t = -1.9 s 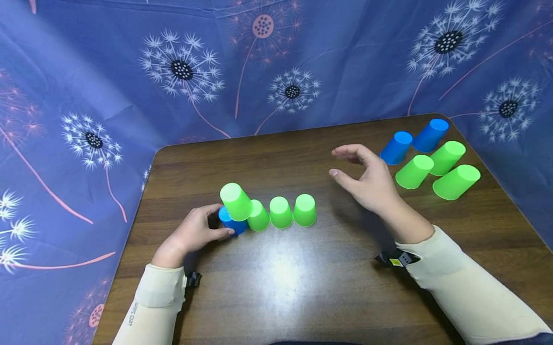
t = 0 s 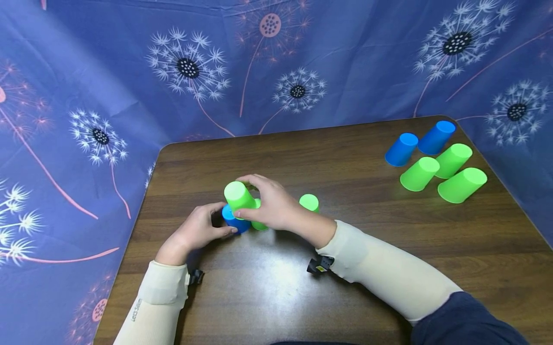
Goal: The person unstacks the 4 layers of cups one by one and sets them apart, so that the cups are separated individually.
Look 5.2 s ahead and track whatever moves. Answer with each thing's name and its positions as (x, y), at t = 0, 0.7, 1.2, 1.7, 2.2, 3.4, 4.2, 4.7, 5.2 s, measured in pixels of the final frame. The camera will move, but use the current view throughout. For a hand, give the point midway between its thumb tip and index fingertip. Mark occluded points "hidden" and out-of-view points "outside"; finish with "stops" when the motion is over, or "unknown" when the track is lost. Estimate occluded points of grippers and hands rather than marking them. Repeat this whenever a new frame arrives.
green plastic cup: (239, 199) (240, 200) (251, 191) (274, 182) (310, 172) (412, 181) (442, 192) (449, 200) (450, 203)
right hand: (239, 198) (238, 198) (250, 189) (275, 180) (315, 169) (424, 176) (452, 190) (461, 199) (464, 202)

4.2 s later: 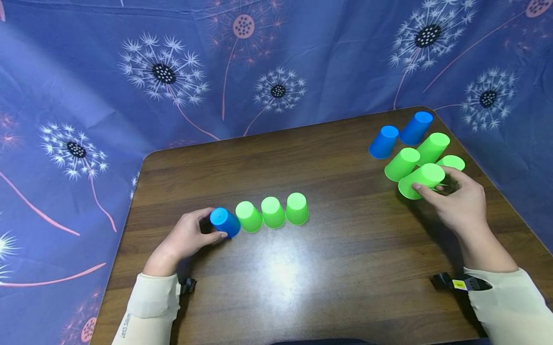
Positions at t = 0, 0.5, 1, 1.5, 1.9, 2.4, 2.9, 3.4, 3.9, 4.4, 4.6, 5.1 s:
green plastic cup: (422, 181) (429, 189) stops
right hand: (431, 179) (441, 187) (444, 190) (446, 188) (464, 172) (398, 172) (351, 184) (321, 197) (304, 205) (298, 207) (299, 206) (307, 200)

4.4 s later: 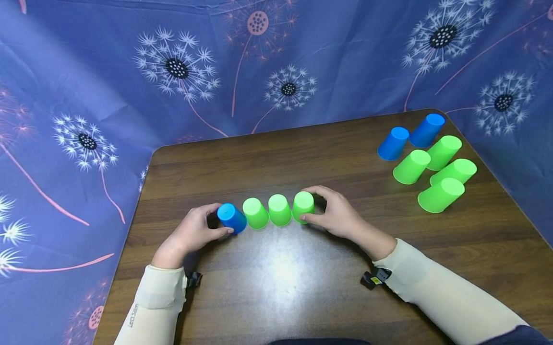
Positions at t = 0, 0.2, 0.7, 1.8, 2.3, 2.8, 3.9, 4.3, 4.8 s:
green plastic cup: (303, 207) (305, 206) (311, 202) (358, 181) (397, 166) (450, 161) (505, 182) (490, 189) (479, 194)
right hand: (306, 206) (308, 205) (316, 200) (366, 176) (409, 161) (464, 156) (527, 177) (510, 184) (495, 189)

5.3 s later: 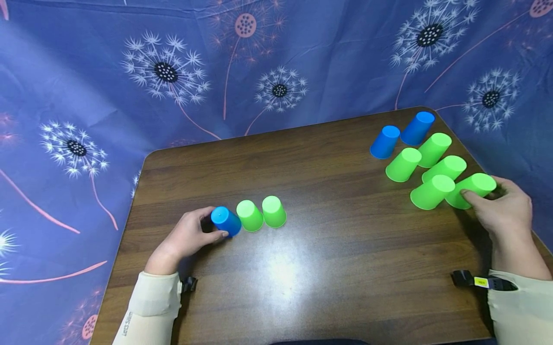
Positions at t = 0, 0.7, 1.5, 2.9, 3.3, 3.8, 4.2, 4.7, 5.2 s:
green plastic cup: (274, 212) (274, 212) (274, 212) (277, 206) (298, 181) (326, 153) (335, 142) (343, 135) (346, 135)
right hand: (488, 184) (440, 149) (317, 188) (279, 205) (303, 179) (332, 149) (341, 138) (351, 130) (355, 129)

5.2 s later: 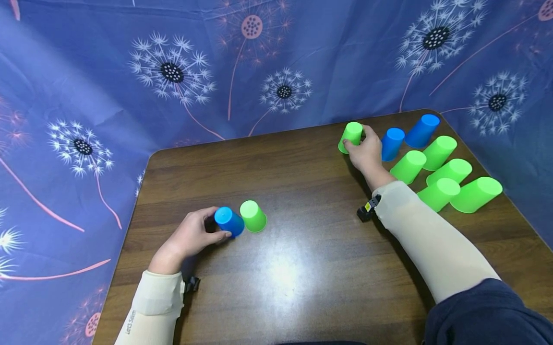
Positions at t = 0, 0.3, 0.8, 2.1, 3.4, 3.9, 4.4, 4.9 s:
green plastic cup: (253, 216) (253, 216) (253, 216) (253, 216) (277, 190) (311, 174) (339, 163) (358, 158)
right hand: (359, 131) (361, 130) (349, 130) (260, 209) (280, 189) (316, 172) (345, 160) (366, 155)

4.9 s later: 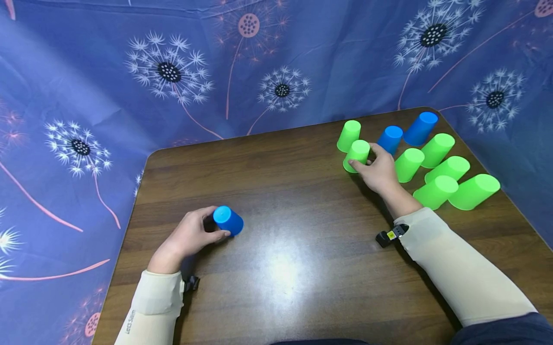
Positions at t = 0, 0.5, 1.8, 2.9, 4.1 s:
blue plastic cup: (228, 220) (228, 220) (269, 184) (326, 159) hidden
left hand: (231, 224) (231, 224) (270, 190) (331, 162) unknown

